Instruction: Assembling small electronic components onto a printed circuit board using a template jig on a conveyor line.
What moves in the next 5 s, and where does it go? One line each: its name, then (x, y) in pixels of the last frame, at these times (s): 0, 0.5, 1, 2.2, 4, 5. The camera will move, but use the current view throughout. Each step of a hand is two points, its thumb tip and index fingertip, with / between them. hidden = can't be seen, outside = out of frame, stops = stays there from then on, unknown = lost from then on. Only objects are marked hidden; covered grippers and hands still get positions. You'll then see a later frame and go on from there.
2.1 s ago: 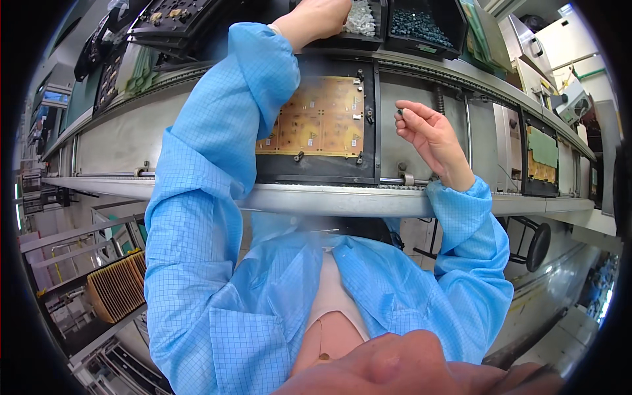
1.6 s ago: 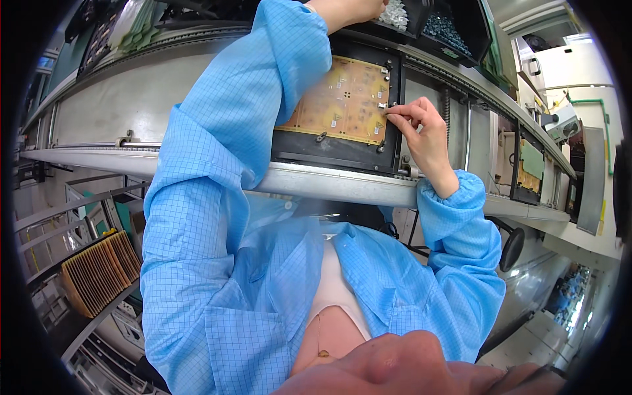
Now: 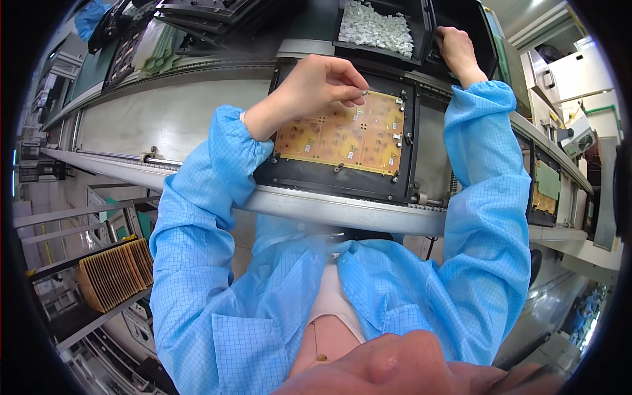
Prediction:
small white connector: (364, 93) (372, 87) hidden (385, 97) stops
small dark capacitor: hidden (448, 42) (433, 92) (425, 98) (380, 131) (384, 135)
left hand: (360, 91)/(362, 90) (370, 85)/(371, 85) (368, 91)/(367, 88) (383, 35)/(380, 32) (341, 85)/(346, 81) (337, 84)/(343, 78)
right hand: (436, 37)/(435, 34) (457, 34)/(451, 35) (442, 91)/(436, 91) (434, 95)/(424, 96) (385, 130)/(388, 125) (390, 135)/(394, 129)

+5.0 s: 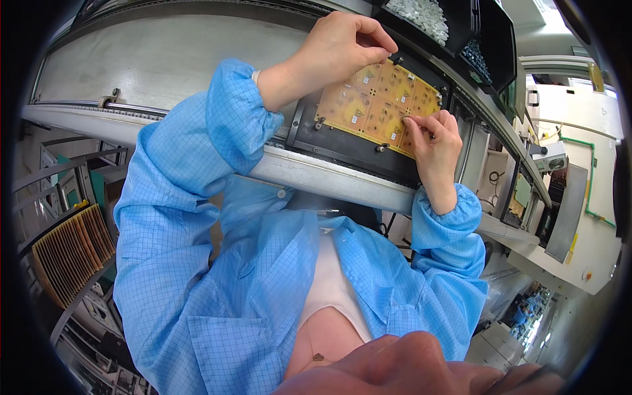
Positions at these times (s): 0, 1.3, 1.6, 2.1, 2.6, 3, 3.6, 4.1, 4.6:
small dark capacitor: (405, 118) (426, 133) stops
small white connector: (392, 54) (404, 79) (423, 96) (425, 116) (424, 118) (425, 125) stops
small dark capacitor: hidden hidden hidden (476, 62) (475, 90) (458, 110) (439, 99) (404, 71) (406, 76)
left hand: (385, 55)/(390, 50) (391, 75)/(398, 75) (411, 97)/(418, 91) (415, 111)/(418, 107) (412, 112)/(415, 107) (414, 16)/(410, 13) (431, 19)/(426, 14) (444, 17)/(438, 12) (425, 20)/(413, 21)
right hand: (412, 119)/(417, 115) (461, 42)/(461, 37) (469, 39)/(469, 35) (480, 65)/(480, 59) (481, 94)/(474, 88) (466, 117)/(457, 107) (449, 103)/(435, 92) (411, 72)/(410, 68) (411, 77)/(412, 73)

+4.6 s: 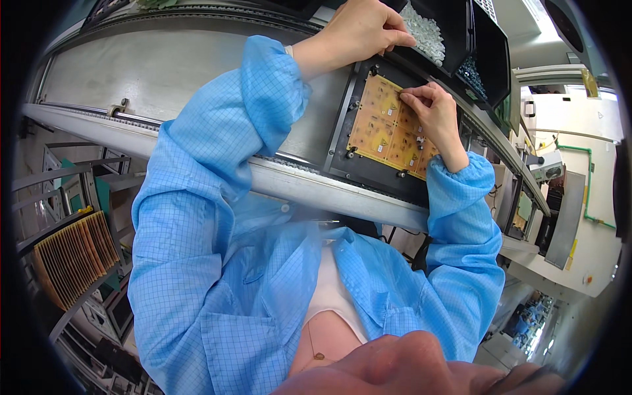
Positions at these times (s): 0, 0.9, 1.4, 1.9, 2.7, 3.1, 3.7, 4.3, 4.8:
small white connector: (413, 41) (399, 66) (401, 81) (413, 95) (409, 100) (410, 98) (396, 94) stops
small dark capacitor: hidden hidden hidden (501, 115) (491, 139) (488, 137) (482, 141) (414, 132) (385, 132)
small white connector: hidden hidden hidden hidden hidden hidden hidden (394, 80) (383, 90)
left hand: (416, 41)/(406, 42) (395, 66)/(397, 64) (388, 78)/(400, 80) (399, 88)/(401, 87) (399, 92)/(399, 91) (398, 90)/(397, 88) (410, 41)/(408, 35) (390, 81)/(392, 73) (377, 91)/(381, 84)
right hand: (405, 95)/(406, 91) (470, 63)/(470, 61) (455, 53)/(457, 50) (463, 90)/(461, 84) (447, 111)/(443, 104) (444, 112)/(440, 105) (447, 121)/(435, 109) (400, 129)/(400, 123) (399, 135)/(400, 129)

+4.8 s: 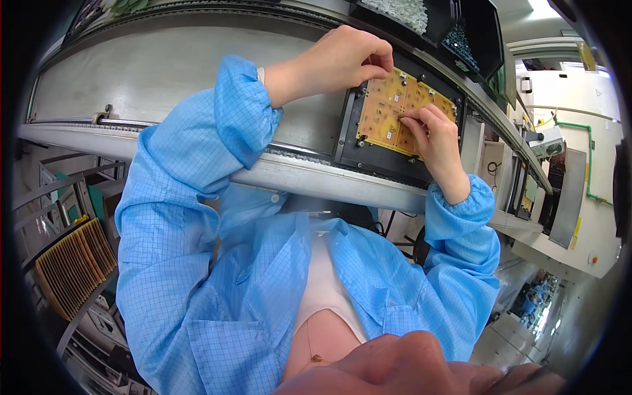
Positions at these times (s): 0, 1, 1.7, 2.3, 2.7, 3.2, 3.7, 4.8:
small dark capacitor: (400, 118) (389, 112) (390, 112) (381, 114) stops
small white connector: (389, 72) (382, 77) (377, 73) (404, 108) (403, 99) (366, 97) (368, 98) (379, 105)
black jig with yellow circuit board: (410, 117) (410, 117) (410, 117) (410, 117) (386, 111) (365, 103) (370, 105) (388, 109)
left hand: (383, 73)/(386, 65) (378, 80)/(381, 72) (374, 74)/(376, 66) (384, 105)/(397, 102) (384, 94)/(387, 93) (341, 87)/(342, 80) (343, 93)/(347, 88) outside
right hand: (408, 120)/(408, 114) (407, 120)/(407, 115) (403, 117)/(407, 114) (471, 124)/(472, 129) (447, 120)/(446, 118) (434, 112)/(432, 108) (436, 113)/(434, 110) (452, 116)/(449, 118)

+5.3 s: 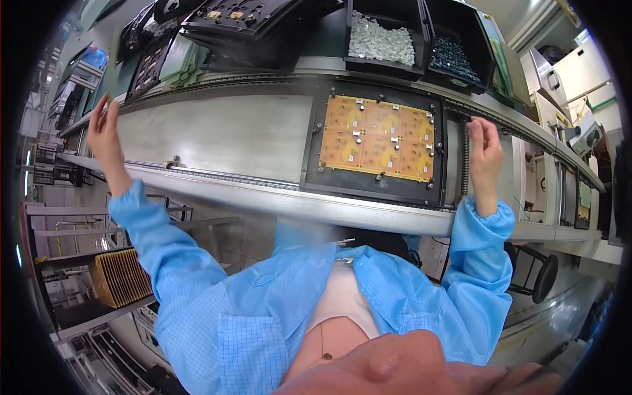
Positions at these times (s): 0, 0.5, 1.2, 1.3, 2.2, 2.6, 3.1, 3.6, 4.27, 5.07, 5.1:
small dark capacitor: hidden hidden hidden hidden hidden (405, 100) (393, 105) (401, 106) (392, 108) stops
green cover plate: (109, 79) (416, 74) (498, 58) (498, 65) (502, 80) (492, 81) (479, 81) (470, 83) (469, 86) (466, 91) (466, 91)
left hand: (113, 106)/(104, 99) (331, 39)/(364, 69) (399, 40)/(399, 38) (420, 49)/(422, 48) (436, 57)/(432, 49) (394, 99)/(397, 95) (382, 107)/(382, 105) (390, 108)/(393, 104) (378, 105)/(382, 103) (382, 110)/(379, 106) (382, 110)/(379, 107)
right hand: (475, 123)/(474, 118) (478, 85)/(462, 68) (535, 99)/(530, 88) (534, 106)/(529, 96) (529, 113)/(524, 108) (521, 108)/(516, 103) (512, 102)/(504, 96) (503, 99)/(497, 92) (501, 98)/(494, 92) stops

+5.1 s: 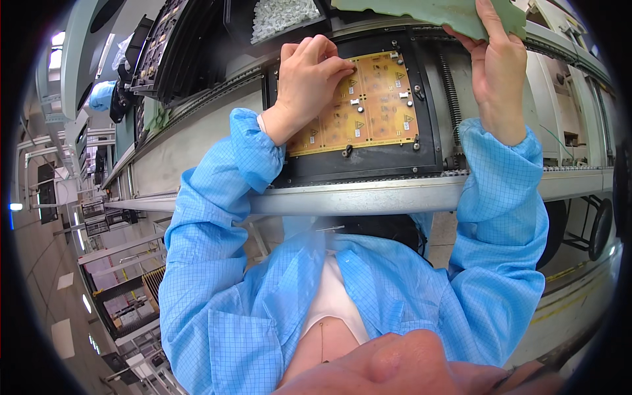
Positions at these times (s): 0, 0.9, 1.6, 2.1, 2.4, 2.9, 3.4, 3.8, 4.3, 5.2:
green cover plate: (434, 10) (425, 8) (418, 1) (364, 2) (351, 26) (367, 80) (368, 83) stops
left hand: (350, 71)/(344, 69) (347, 73)/(349, 70) (340, 79)/(350, 71) (334, 43)/outside (329, 64)/outside (342, 109)/(344, 58) unknown
right hand: outside (479, 1)/(464, 3) (473, 2)/outside outside outside/(400, 7) (473, 52)/(453, 63) unknown

